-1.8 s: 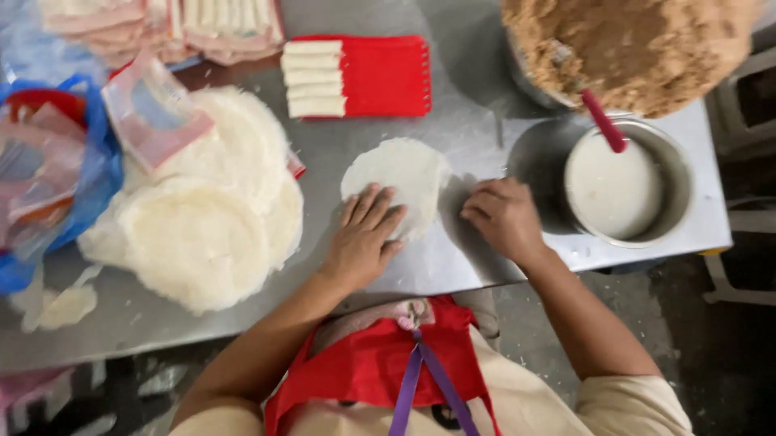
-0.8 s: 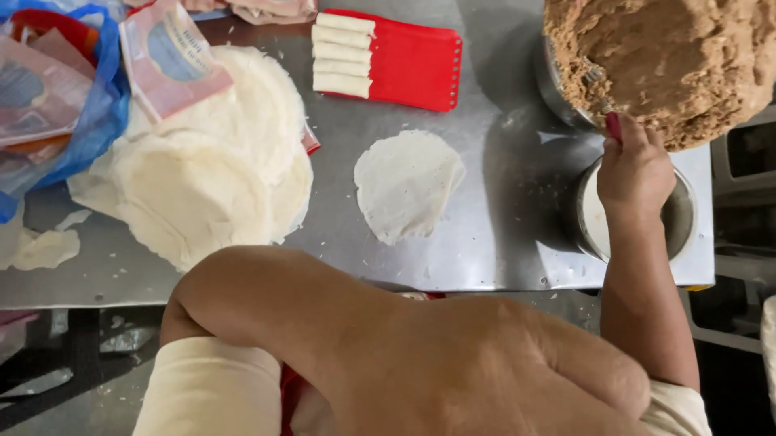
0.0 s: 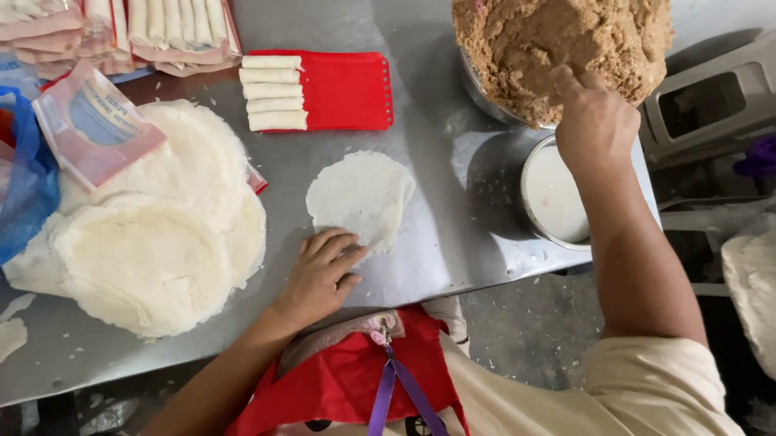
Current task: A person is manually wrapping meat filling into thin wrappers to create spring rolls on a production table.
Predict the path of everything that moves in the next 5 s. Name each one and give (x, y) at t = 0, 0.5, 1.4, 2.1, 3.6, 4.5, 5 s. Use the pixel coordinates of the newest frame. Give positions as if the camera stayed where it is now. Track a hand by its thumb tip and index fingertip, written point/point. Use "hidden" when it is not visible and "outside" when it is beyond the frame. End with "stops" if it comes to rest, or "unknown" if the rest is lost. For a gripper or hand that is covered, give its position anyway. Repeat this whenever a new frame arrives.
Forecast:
red-handled fork: (539, 119) (543, 129) (410, 225) (534, 132) (535, 89) (532, 101) (532, 101)
left hand: (358, 275)/(365, 252) (349, 255)/(354, 254) (349, 252)/(346, 257) (346, 255)/(348, 255) (340, 191)/(351, 174) (367, 221)/(371, 220) (373, 212)/(379, 201)
right hand: (587, 108)/(561, 68) (558, 151)/(554, 120) (431, 227)/(418, 222) (551, 145)/(549, 127) (553, 117)/(543, 87) (389, 227)/(388, 218) (384, 237)/(392, 228)

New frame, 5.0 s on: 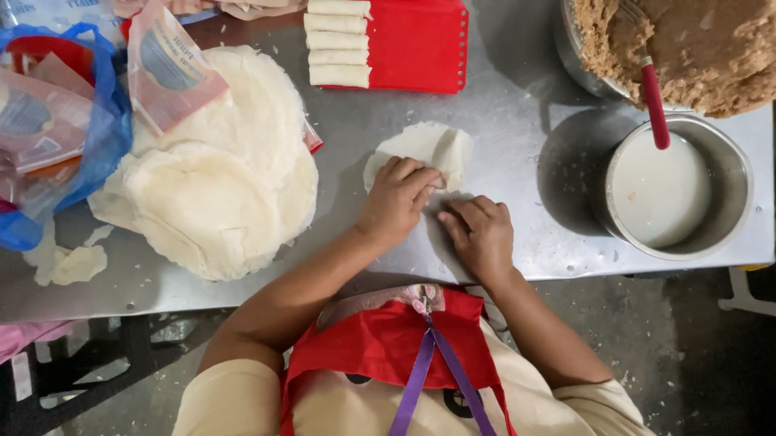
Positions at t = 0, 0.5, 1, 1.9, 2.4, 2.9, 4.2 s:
thin spring roll wrapper: (422, 162) (408, 172) (423, 181) (418, 180) (422, 183) (425, 172) (431, 171)
left hand: (431, 186)/(439, 175) (377, 205)/(378, 191) (414, 205)/(426, 192) (405, 210)/(417, 203) (405, 224)/(414, 184) (411, 180)/(415, 175) (418, 186)/(425, 176)
right hand: (439, 214)/(449, 205) (428, 205)/(429, 188) (452, 220)/(471, 183) (430, 182)/(431, 140) (433, 241)/(436, 186) (437, 192)/(443, 173) (443, 177)/(445, 164)

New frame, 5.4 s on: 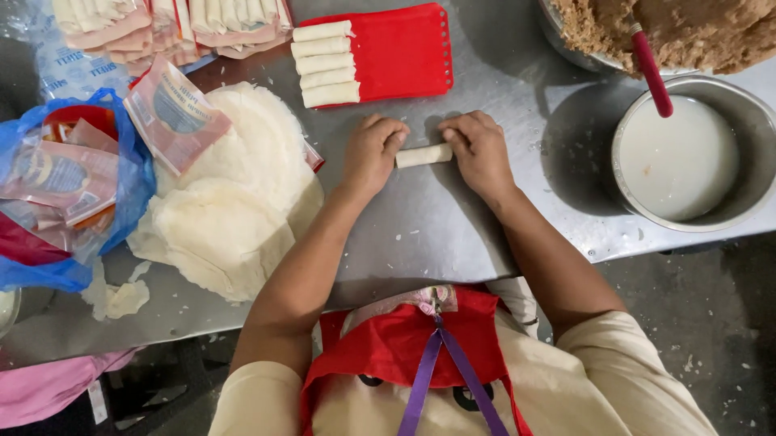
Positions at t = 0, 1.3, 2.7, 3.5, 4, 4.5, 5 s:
thin spring roll wrapper: (423, 155) (445, 135) (376, 200) (351, 144) (336, 110) stops
small stack of round wrappers: (223, 237) (223, 237) (223, 237) (302, 193) (355, 188) (346, 202) (354, 217)
red tray with spring rolls: (373, 56) (372, 54) (423, 163) (378, 74) stops
left hand: (403, 133)/(408, 131) (356, 44)/(332, 1) (304, 192)/(251, 160) (260, 209)/(247, 190) (331, 220)/(317, 200) (320, 239)/(309, 219) (331, 239)/(311, 202)
right hand: (446, 132)/(439, 129) (446, 131)/(436, 142) (387, 228)/(377, 189) (318, 255)/(295, 210) (341, 232)/(347, 215) (340, 243)/(341, 204) (364, 198)/(364, 207)

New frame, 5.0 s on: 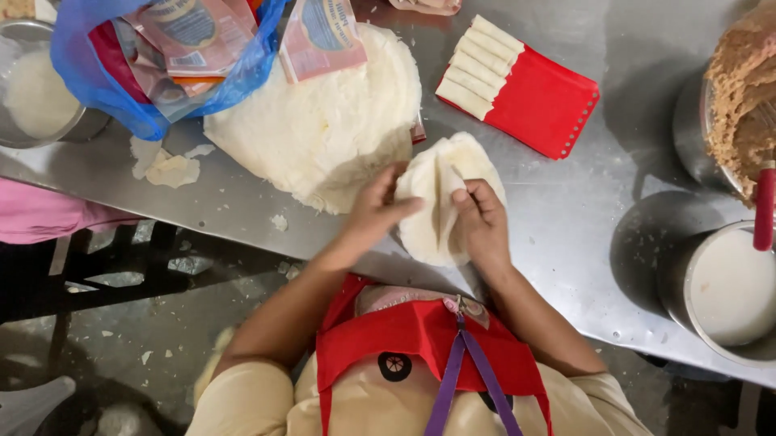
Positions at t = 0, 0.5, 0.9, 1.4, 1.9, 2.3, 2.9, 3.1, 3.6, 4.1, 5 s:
red-handled fork: (766, 177) (766, 177) (766, 177) (766, 177) (766, 177) outside outside (690, 219) (579, 255) (547, 242) outside
thin spring roll wrapper: (458, 194) (512, 180) (536, 188) (526, 181) (520, 194) (520, 196) (520, 196) (518, 197) (521, 191) stops
small stack of round wrappers: (439, 200) (425, 173) (369, 161) (337, 135) stops
left hand: (426, 209)/(416, 167) (399, 164)/(402, 155) (332, 143)/(326, 134) (495, 238)/(521, 209) (487, 239)/(502, 229) (485, 233)/(501, 234) (485, 233)/(501, 233) (476, 234)/(491, 234) (486, 231)/(491, 235) (485, 234)/(488, 238) (511, 218)/(502, 218)
right hand: (462, 188)/(456, 195) (541, 168)/(533, 166) (601, 168)/(592, 162) (512, 220)/(512, 215) (647, 234)/(673, 242) outside outside (690, 265)/(701, 231) (606, 272)/(588, 257) (567, 258)/(558, 245) (557, 235)/(558, 223)

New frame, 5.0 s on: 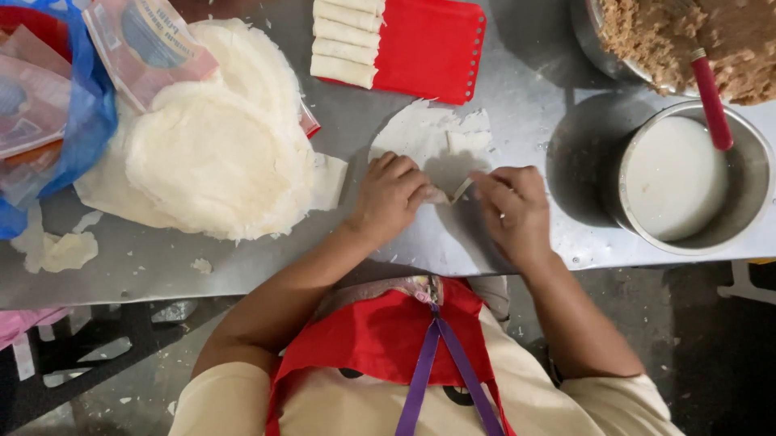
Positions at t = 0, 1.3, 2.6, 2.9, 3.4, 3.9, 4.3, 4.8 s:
thin spring roll wrapper: (433, 150) (419, 164) (427, 170) (426, 174) (426, 176) (430, 170) (430, 166) (430, 161)
left hand: (431, 186)/(424, 188) (413, 204)/(423, 192) (415, 205)/(424, 195) (411, 214)/(422, 201) (407, 213)/(413, 186) (418, 192)/(420, 187) (417, 184)/(418, 177) (422, 180)/(424, 173)
right hand: (482, 188)/(478, 177) (432, 206)/(432, 186) (494, 208)/(519, 159) (439, 185)/(442, 138) (425, 229)/(428, 193) (434, 188)/(440, 180) (434, 189)/(441, 183) (438, 170)/(444, 165)

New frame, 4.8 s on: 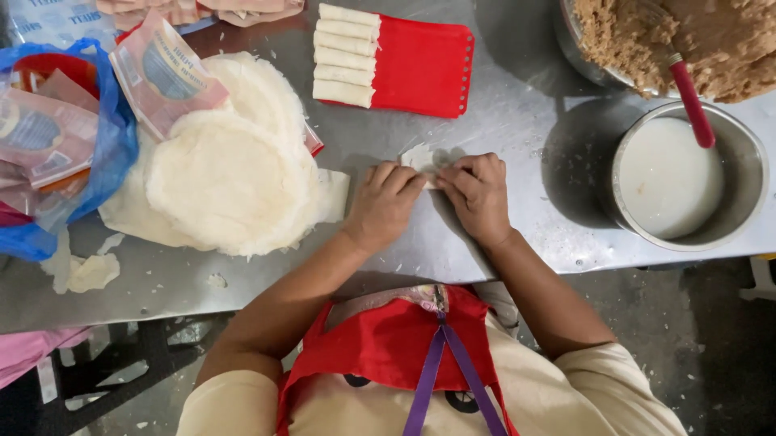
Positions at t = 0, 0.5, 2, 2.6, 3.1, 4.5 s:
thin spring roll wrapper: (429, 170) (426, 156) (393, 100) (386, 100) stops
small stack of round wrappers: (234, 180) (234, 180) (234, 180) (242, 180) (290, 169) (384, 174)
left hand: (422, 188)/(424, 181) (413, 144)/(410, 144) (362, 208)/(351, 166) (233, 175)/(187, 150) (250, 166)/(243, 154) (364, 191)/(360, 167)
right hand: (438, 178)/(443, 173) (445, 146)/(450, 150) (404, 103)/(404, 90) (387, 159)/(382, 155) (375, 212)/(365, 194) (426, 172)/(422, 171)

